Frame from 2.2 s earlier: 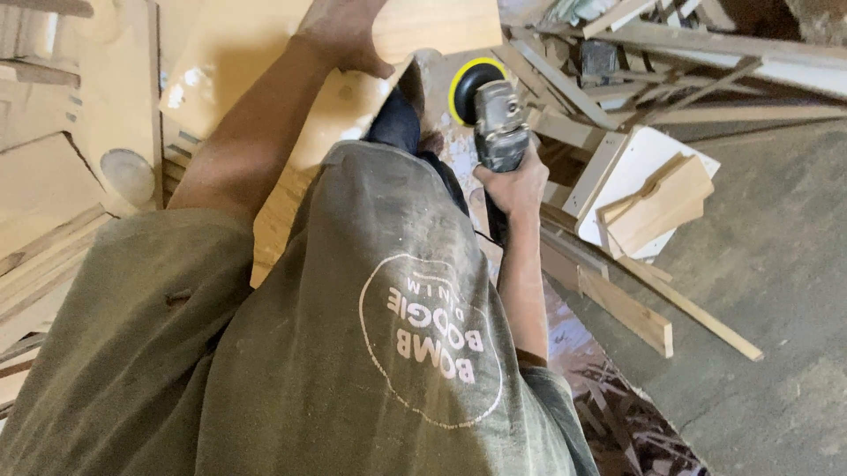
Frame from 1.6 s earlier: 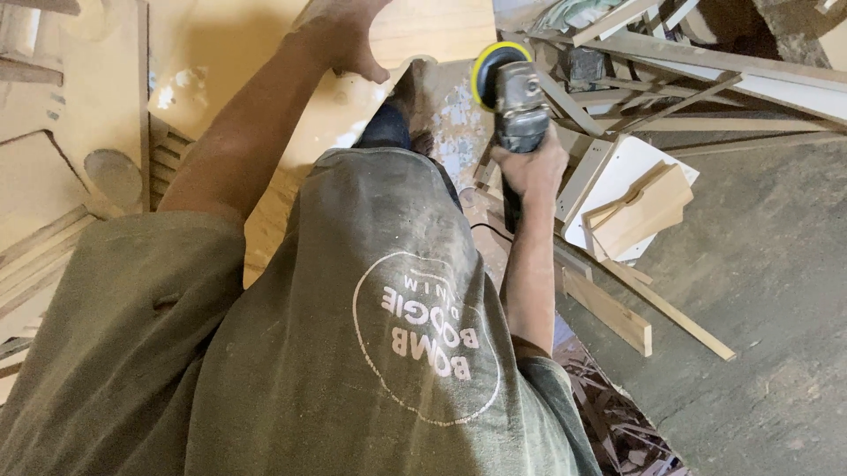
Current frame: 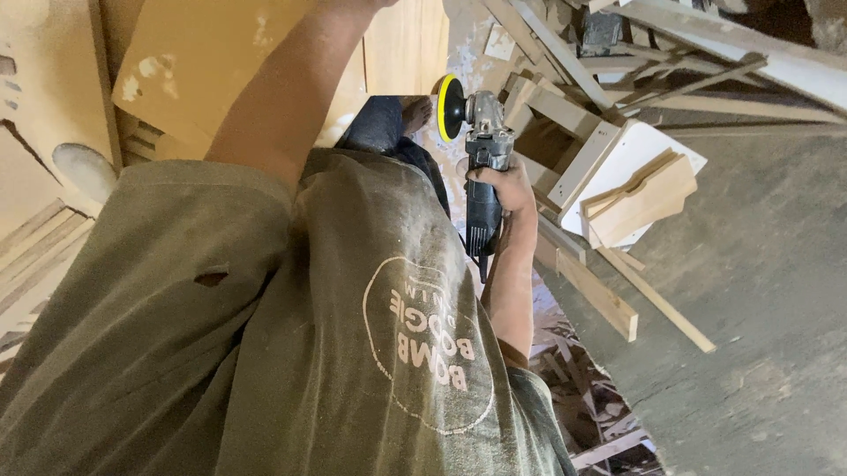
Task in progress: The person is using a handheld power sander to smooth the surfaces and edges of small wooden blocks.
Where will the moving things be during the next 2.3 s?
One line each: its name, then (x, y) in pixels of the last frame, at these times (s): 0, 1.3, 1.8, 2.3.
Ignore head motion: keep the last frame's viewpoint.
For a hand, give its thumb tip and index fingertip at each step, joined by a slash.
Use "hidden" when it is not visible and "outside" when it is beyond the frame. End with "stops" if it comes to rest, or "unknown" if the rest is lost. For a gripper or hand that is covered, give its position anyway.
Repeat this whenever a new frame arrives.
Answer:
handheld power sander with yellow disc: (484, 156) (506, 135) (498, 171) (480, 125)
right hand: (461, 176)/(470, 165) (485, 150)/(493, 139) (472, 189)/(484, 185) (458, 161)/(492, 132)

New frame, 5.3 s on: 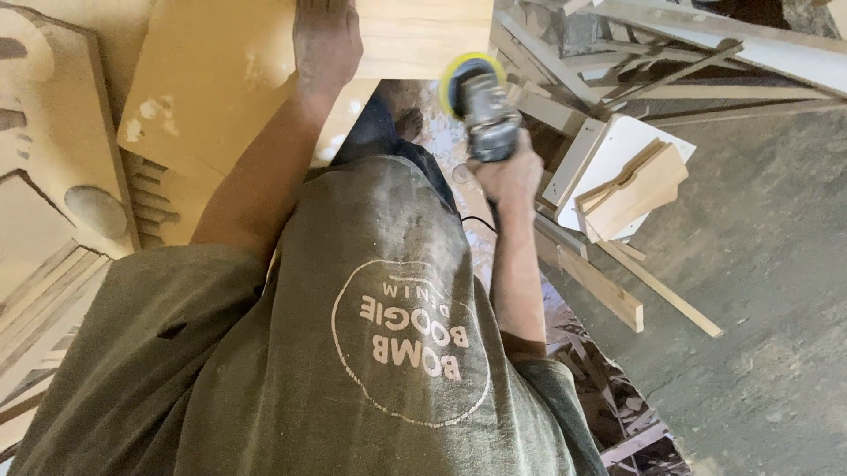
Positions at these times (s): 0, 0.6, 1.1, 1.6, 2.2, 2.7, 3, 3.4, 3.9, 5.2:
handheld power sander with yellow disc: (490, 126) (537, 162) (541, 192) (508, 162) (473, 68) (483, 64) (489, 120) (458, 133) (471, 130) (488, 155)
flat notched wooden board: hidden (398, 31) (386, 25) (379, 37) (371, 51) (368, 56) (373, 54) (379, 50) (382, 45) (373, 46)
right hand: (471, 162)/(506, 130) (513, 175)/(524, 164) (521, 196)/(527, 192) (484, 184)/(502, 167) (461, 115)/(489, 56) (467, 112)/(498, 72) (475, 161)/(512, 117) (459, 168)/(492, 110) (468, 165)/(493, 118) (470, 181)/(495, 160)

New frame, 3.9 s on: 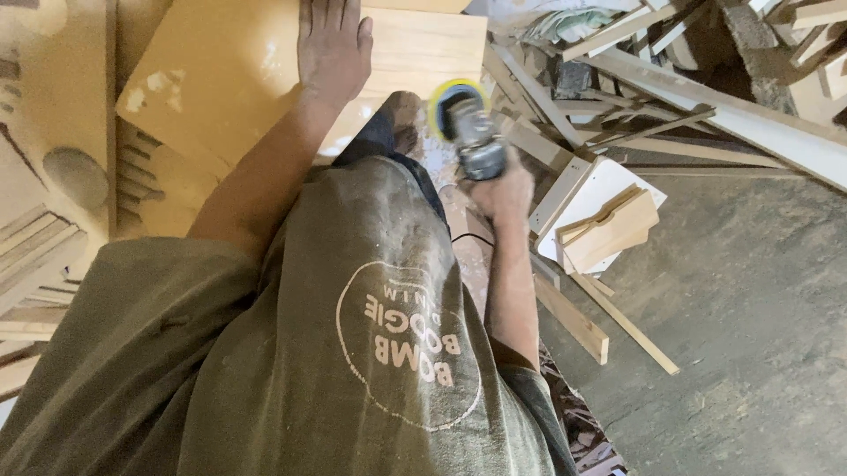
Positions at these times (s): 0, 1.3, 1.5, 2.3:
handheld power sander with yellow disc: (476, 145) (490, 171) (473, 147) (454, 110)
flat notched wooden board: (404, 53) (395, 52) (389, 49) (380, 46)
left hand: (369, 24)/outside (358, 8)/(360, 8) (343, 8)/outside (337, 13)/outside
right hand: (470, 178)/(498, 137) (470, 194)/(495, 177) (456, 181)/(486, 159) (454, 150)/(480, 105)

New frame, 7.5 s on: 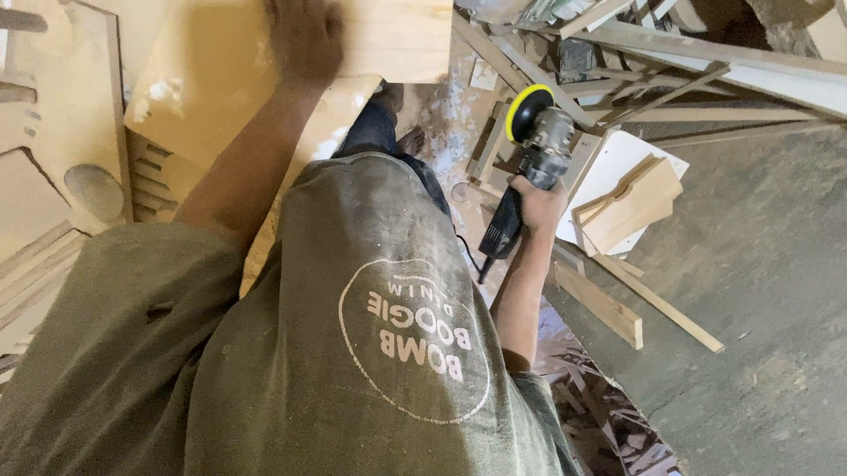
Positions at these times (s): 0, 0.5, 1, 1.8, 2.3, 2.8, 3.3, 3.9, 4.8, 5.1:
handheld power sander with yellow disc: (537, 169) (554, 234) (570, 299) (542, 324) (616, 282) (584, 225) (578, 193) (588, 179) (593, 171) (591, 167)
flat notched wooden board: hidden (376, 16) (539, 95) (649, 221) stops
right hand: (512, 182)/(528, 173) (537, 232)/(540, 229) (553, 295)/(554, 293) (540, 322)/(538, 320) (622, 279)/(616, 267) (593, 227)/(594, 204) (586, 199)/(588, 179) (594, 184)/(601, 161) (598, 167)/(605, 147) (603, 152)/(609, 132)

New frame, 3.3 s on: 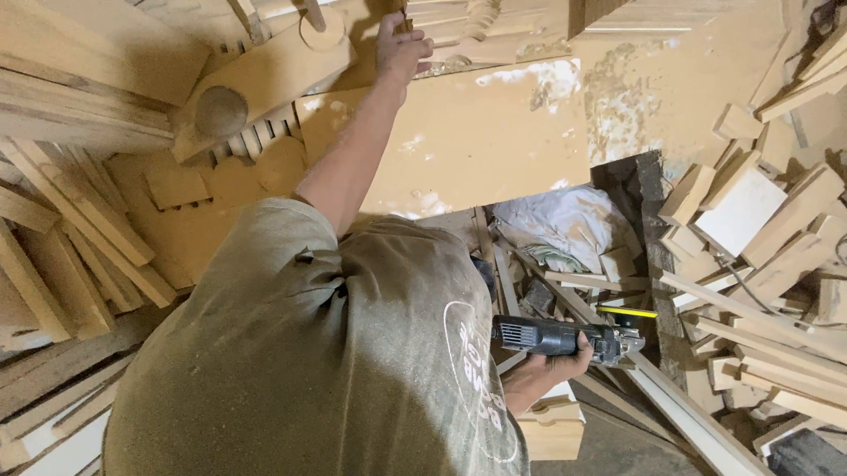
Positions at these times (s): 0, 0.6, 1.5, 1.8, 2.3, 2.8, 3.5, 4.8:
handheld power sander with yellow disc: (577, 338) (581, 338) (577, 340) (575, 337) (580, 343) (582, 338) (585, 316) (583, 291)
stack of notched wooden boards: (443, 20) (443, 20) (443, 20) (443, 20) (478, 5) (483, 92) (484, 129) (492, 132)
left hand: (430, 48)/(407, 18) (432, 40)/(409, 18) (440, 44)/(413, 20) (455, 45)/(417, 33) outside/(469, 12) (526, 108)/(512, 62) (442, 161)/(435, 89) (450, 161)/(422, 118)
right hand: (586, 343)/(585, 335) (589, 340)/(592, 333) (587, 336)/(590, 331) (593, 329)/(595, 323) (606, 324)/(608, 317) (590, 338)/(590, 332) (599, 315)/(591, 306) (584, 287)/(583, 278)

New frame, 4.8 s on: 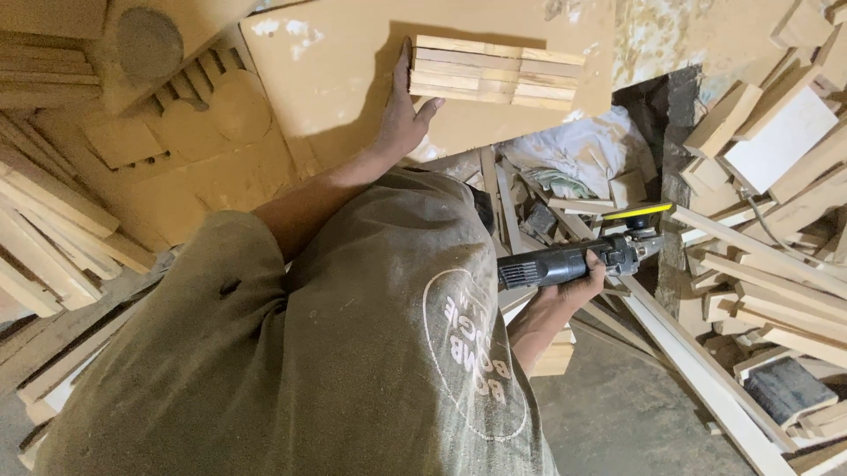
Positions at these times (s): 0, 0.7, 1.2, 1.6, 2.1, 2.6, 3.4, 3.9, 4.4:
handheld power sander with yellow disc: (588, 258) (582, 270) (580, 271) (582, 272) (584, 278) (578, 275) (580, 269) stops
stack of notched wooden boards: (492, 74) (498, 74) (469, 78) (456, 72) (547, 79) (542, 81) (544, 78) (461, 82) (442, 85)
left hand: (441, 101)/(405, 45) (450, 105)/(461, 14) (421, 111)/(432, 36) (504, 105)/(531, 50) (516, 123)/(504, 37) (516, 128)/(506, 31) (522, 128)/(505, 27) (503, 121)/(532, 56) (475, 130)/(521, 32)
right hand: (589, 256)/(590, 241) (586, 267)/(582, 254) (584, 267)/(584, 258) (583, 270)/(582, 262) (587, 273)/(586, 262) (580, 270)/(580, 261) (580, 267)/(579, 260) (580, 264)/(580, 253) (583, 261)/(584, 251)

